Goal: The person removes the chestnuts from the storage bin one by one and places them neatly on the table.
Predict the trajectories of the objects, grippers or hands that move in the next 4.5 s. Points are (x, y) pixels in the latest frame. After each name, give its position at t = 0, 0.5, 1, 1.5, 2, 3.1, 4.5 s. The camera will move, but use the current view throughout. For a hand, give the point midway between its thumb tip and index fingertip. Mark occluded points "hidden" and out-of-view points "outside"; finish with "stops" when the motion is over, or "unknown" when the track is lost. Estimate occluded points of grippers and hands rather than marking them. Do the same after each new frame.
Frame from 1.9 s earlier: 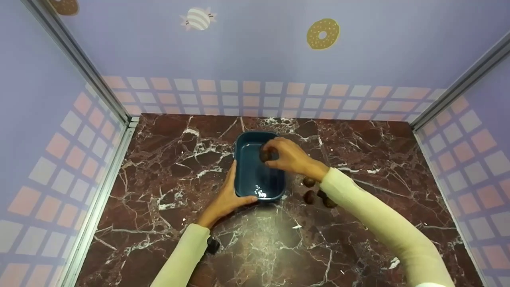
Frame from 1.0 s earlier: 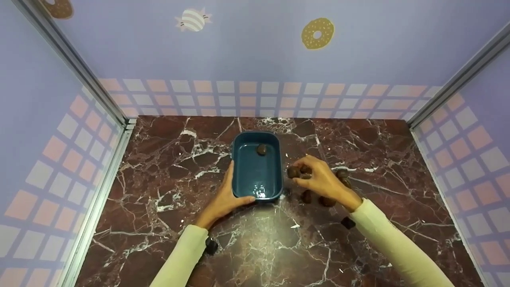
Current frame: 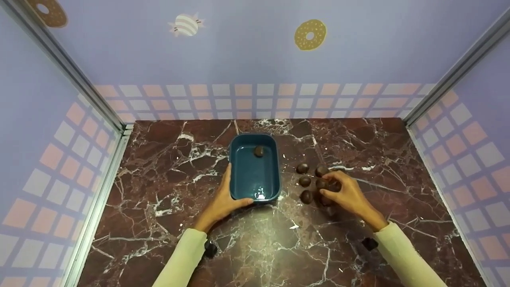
dark brown chestnut: (323, 184) (332, 190) (342, 195) (344, 199) (345, 199) (342, 200) hidden
right hand: (319, 182) (331, 186) (339, 193) (341, 196) (342, 195) (327, 174) (286, 157)

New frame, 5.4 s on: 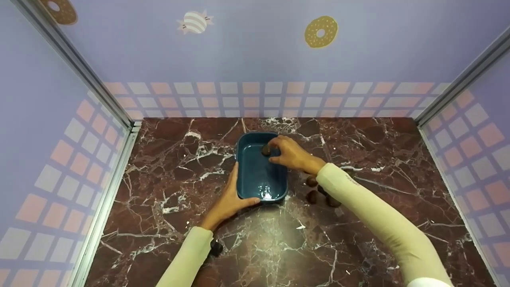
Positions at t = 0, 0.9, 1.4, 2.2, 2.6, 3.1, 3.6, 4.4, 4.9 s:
brown chestnut: (266, 150) (258, 159) (252, 166) (260, 172) (272, 174) (295, 172) (316, 161) (329, 154) (327, 155)
right hand: (266, 151) (255, 155) (249, 166) (257, 172) (270, 173) (291, 170) (312, 159) (325, 151) (322, 151)

